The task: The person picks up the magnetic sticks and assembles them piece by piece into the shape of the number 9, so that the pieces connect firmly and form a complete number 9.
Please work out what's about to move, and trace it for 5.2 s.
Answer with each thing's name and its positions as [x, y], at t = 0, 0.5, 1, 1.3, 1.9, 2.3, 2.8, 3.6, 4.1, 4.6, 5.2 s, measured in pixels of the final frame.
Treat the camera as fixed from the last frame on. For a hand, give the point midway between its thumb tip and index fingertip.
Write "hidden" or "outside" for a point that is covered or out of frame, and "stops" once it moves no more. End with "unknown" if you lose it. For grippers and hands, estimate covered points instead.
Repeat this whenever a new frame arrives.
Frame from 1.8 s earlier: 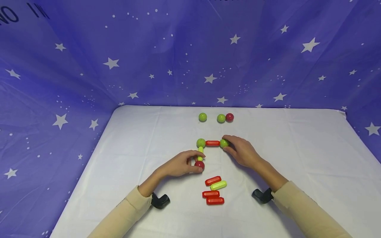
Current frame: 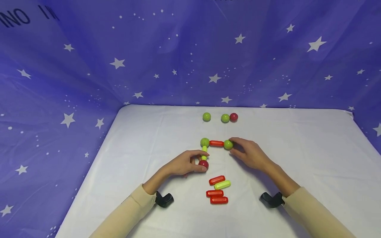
red magnetic stick: [217, 180] [217, 180] [217, 180] [217, 180] [220, 177] [225, 174] [225, 172] [218, 167] stops
right hand: [230, 146] [230, 153] [219, 173] [218, 175] [221, 175] [226, 175] [226, 175] [219, 170] stops

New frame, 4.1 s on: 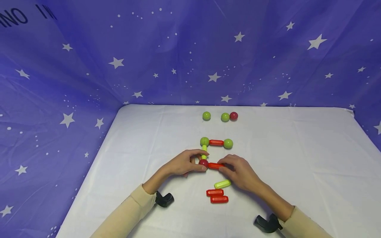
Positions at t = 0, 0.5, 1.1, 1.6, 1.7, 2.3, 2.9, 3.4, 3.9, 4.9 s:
right hand: [217, 168] [217, 168] [217, 167] [218, 167] [218, 167] [228, 143] [236, 126] [237, 116] [235, 114] [237, 119]

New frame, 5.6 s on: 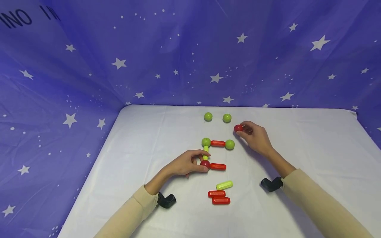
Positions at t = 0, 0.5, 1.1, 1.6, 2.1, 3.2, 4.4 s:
red magnetic ball: [238, 129] [240, 138] [239, 151] [235, 160] [233, 166] stops
right hand: [239, 130] [240, 140] [238, 151] [234, 162] [231, 169] [229, 169] [234, 170]

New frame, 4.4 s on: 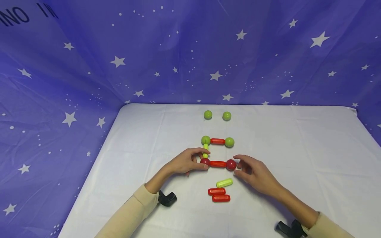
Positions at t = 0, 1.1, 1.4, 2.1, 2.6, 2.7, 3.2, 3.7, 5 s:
yellow-green magnetic stick: [224, 182] [224, 182] [225, 182] [239, 179] [240, 180] [240, 180] [240, 171] [237, 164] [233, 154]
right hand: [233, 168] [227, 182] [227, 184] [243, 183] [240, 184] [240, 184] [241, 175] [236, 167] [231, 156]

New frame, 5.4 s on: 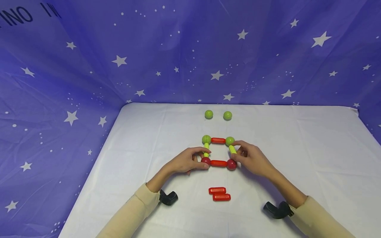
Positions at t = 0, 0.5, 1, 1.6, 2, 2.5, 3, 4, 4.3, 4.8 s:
right hand: [231, 153] [230, 151] [229, 152] [229, 152] [230, 151] [231, 151] [230, 152] [229, 152] [229, 153] [231, 161]

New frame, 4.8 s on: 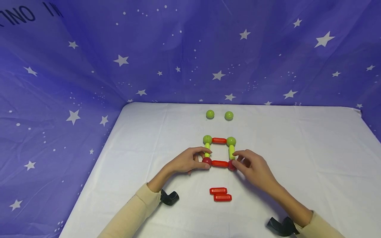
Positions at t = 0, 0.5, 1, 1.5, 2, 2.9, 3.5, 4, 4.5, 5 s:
red magnetic stick: [218, 191] [218, 191] [218, 191] [218, 191] [229, 191] [232, 190] [236, 189] [239, 185] [242, 177] [238, 175]
right hand: [232, 161] [223, 183] [220, 192] [220, 192] [229, 192] [231, 193] [234, 192] [237, 188] [240, 180] [238, 176]

